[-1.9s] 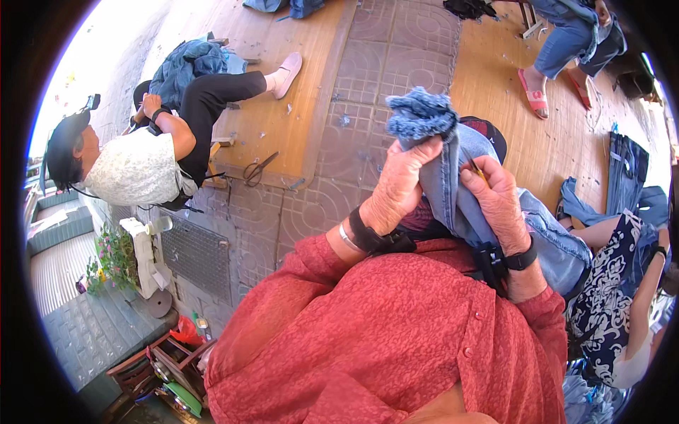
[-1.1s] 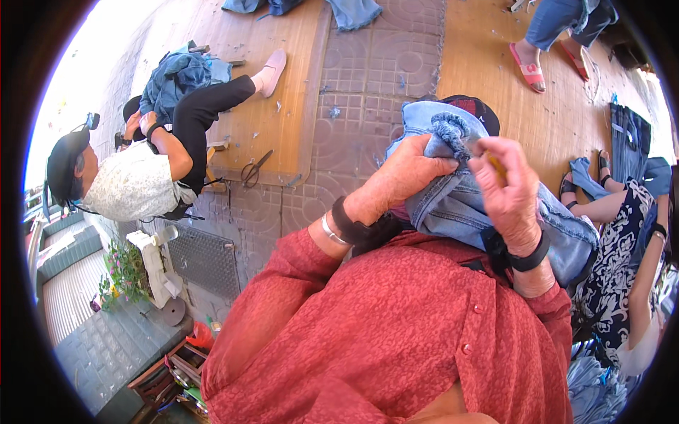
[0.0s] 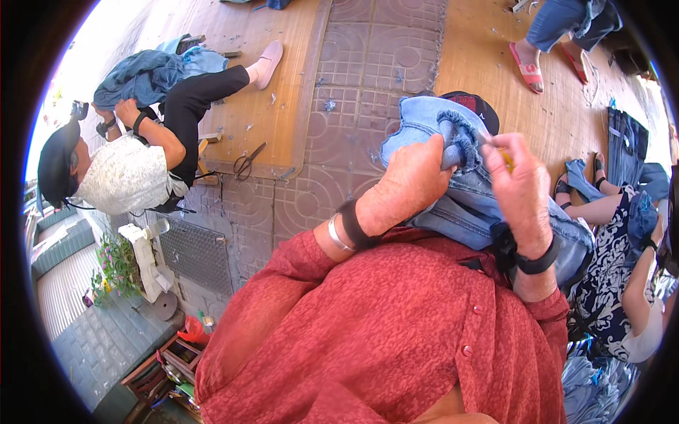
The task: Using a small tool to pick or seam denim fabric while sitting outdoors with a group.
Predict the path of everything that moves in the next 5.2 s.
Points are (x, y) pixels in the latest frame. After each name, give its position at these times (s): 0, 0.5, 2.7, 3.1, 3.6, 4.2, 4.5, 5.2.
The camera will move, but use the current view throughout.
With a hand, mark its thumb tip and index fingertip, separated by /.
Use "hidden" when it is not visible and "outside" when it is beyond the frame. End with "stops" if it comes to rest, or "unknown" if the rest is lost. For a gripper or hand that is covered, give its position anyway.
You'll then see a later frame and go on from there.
light blue jeans with frayed hems: (469, 196) (464, 197) (464, 199) (463, 191) (455, 191) (463, 189) (471, 212) (467, 194)
yellow thread snips: (503, 156) (487, 163) (495, 153) (493, 148) (480, 152) (475, 147) (500, 157) (491, 147)
left hand: (451, 168)/(435, 154) (451, 162)/(450, 150) (446, 157)/(454, 151) (446, 153)/(452, 144) (442, 153)/(424, 116) (427, 153)/(430, 150) (443, 180)/(449, 172) (463, 161)/(475, 160)
right hand: (491, 151)/(501, 146) (476, 164)/(484, 153) (487, 150)/(495, 145) (476, 152)/(486, 135) (465, 158)/(469, 139) (459, 156)/(461, 136) (480, 168)/(482, 148) (475, 151)/(476, 146)

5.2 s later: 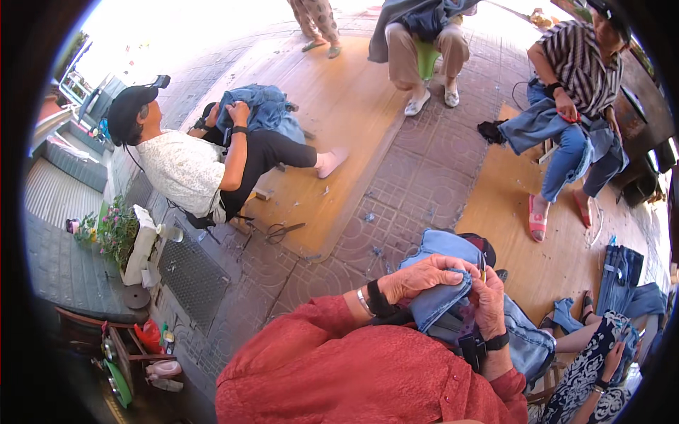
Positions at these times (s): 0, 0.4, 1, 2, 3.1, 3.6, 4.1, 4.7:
yellow thread snips: (484, 271) (493, 280) (490, 280) (493, 282) (481, 274) (486, 268) (479, 264) (477, 280)
left hand: (461, 276)/(470, 277) (458, 261)/(466, 267) (457, 262)/(468, 270) (453, 267)/(461, 274) (420, 270)/(423, 275) (411, 262)/(410, 265) (450, 271)/(454, 258) (454, 273)/(455, 268)
right hand: (472, 273)/(474, 270) (497, 278)/(497, 272) (484, 278)/(491, 272) (481, 281)/(487, 277) (467, 280)/(471, 261) (475, 274)/(475, 258) (471, 270)/(470, 256) (474, 281)/(481, 273)

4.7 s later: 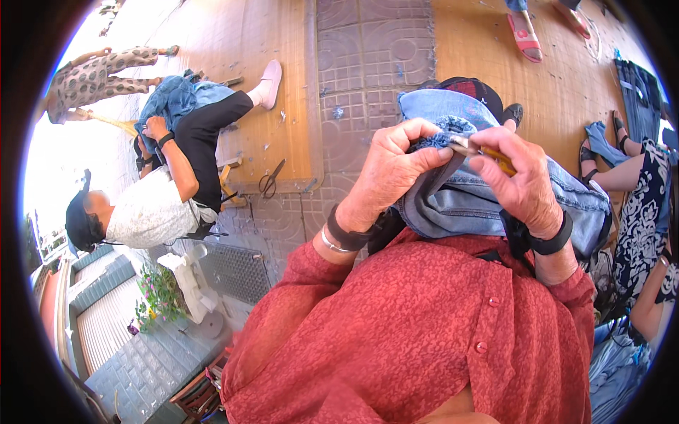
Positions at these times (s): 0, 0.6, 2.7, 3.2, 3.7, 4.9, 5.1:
yellow thread snips: (485, 154) (500, 154) (480, 157) (480, 158) (488, 155) stops
right hand: (480, 158)/(486, 140) (488, 158)/(494, 141) (466, 164)/(474, 149) (466, 165)/(472, 152) (480, 162)/(483, 148) (481, 157)/(486, 137) (480, 160)/(486, 138)

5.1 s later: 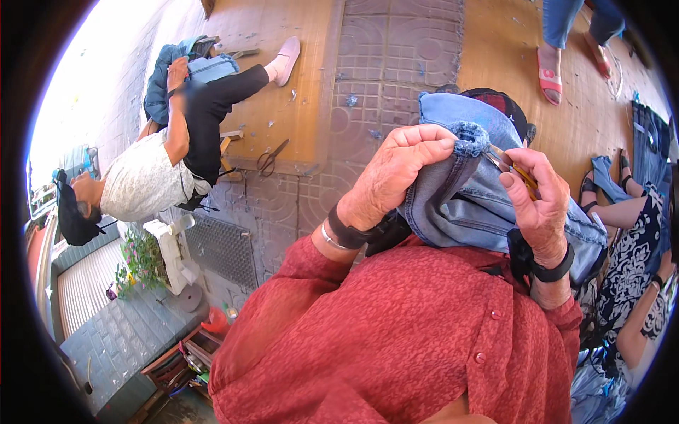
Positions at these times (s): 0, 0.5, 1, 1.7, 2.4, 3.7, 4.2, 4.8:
light blue jeans with frayed hems: (483, 201) (483, 200) (484, 201) (483, 200) (484, 191) (485, 190) (477, 194) (455, 193)
yellow thread snips: (515, 170) (513, 167) (505, 164) (504, 163) (518, 145) (517, 123) (495, 148) (496, 163)
left hand: (447, 144)/(460, 149) (464, 164)/(466, 147) (458, 168)/(467, 153) (458, 170)/(467, 155) (454, 157)/(449, 141) (418, 135)/(427, 135) (399, 132)/(410, 133) (418, 161)/(413, 157)
right hand: (502, 175)/(512, 155) (498, 173)/(508, 153) (493, 172)/(502, 156) (492, 169)/(502, 156) (514, 152)/(522, 142) (509, 128)/(517, 123) (489, 159)/(495, 149) (478, 171)/(487, 155)

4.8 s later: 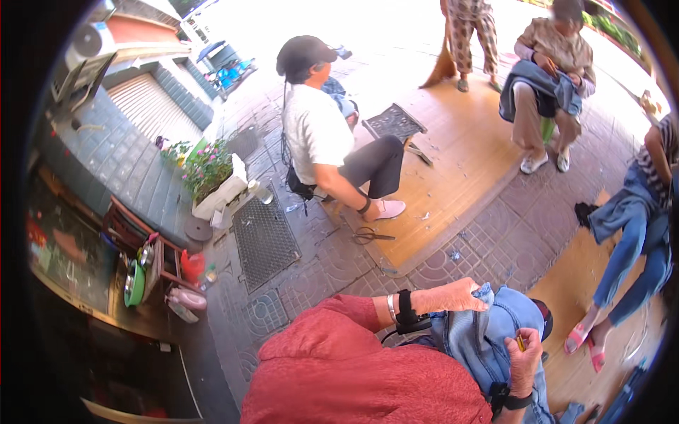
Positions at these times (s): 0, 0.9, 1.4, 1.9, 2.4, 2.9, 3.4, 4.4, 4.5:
light blue jeans with frayed hems: (490, 341) (499, 348) (498, 339) (496, 347) (492, 352) (500, 355) (499, 342) (511, 342) (509, 343)
yellow thread snips: (521, 342) (532, 358) (526, 348) (530, 350) (520, 357) (517, 356) (528, 355) (543, 403) (537, 406)
left hand: (487, 309)/(483, 307) (485, 267)/(493, 262) (473, 265)/(472, 267) (459, 262)/(461, 262) (453, 278)/(452, 275) (541, 316)/(542, 309) (425, 262)/(418, 262) (455, 287)/(466, 286) (454, 287)/(466, 286)
right hand: (508, 340)/(519, 335) (517, 359)/(523, 355) (517, 346)/(520, 344) (517, 349)/(520, 348) (513, 350)/(516, 350) (508, 352)/(511, 352) (518, 353)/(520, 353) (532, 401)/(536, 397) (524, 407)/(528, 404)

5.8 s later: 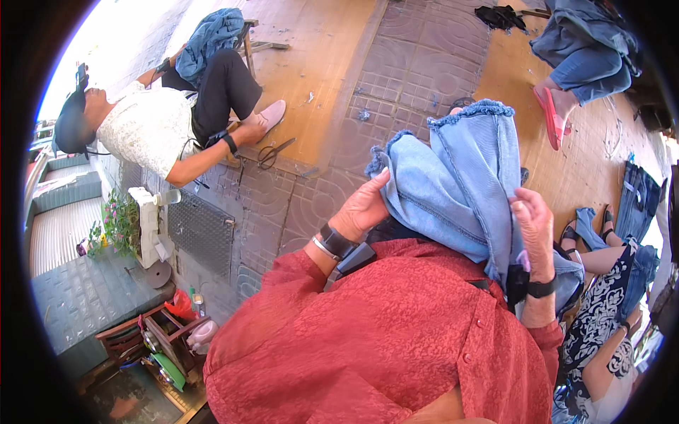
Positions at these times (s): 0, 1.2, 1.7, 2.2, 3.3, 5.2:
light blue jeans with frayed hems: (467, 191) (476, 238) (468, 229) (462, 221) (469, 229) (460, 235)
yellow thread snips: hidden (570, 260) (575, 197) (543, 221) (521, 221) (534, 235)
left hand: (390, 167)/(408, 164) (445, 244)/(475, 179) (445, 237)/(466, 161) (441, 186)/(455, 152) (465, 199)/(484, 163) (437, 228)/(462, 206)
right hand: (514, 205)/(517, 193) (554, 263)/(555, 252) (556, 192)/(552, 193) (544, 222)/(533, 208) (514, 226)/(515, 209) (527, 244)/(530, 221)

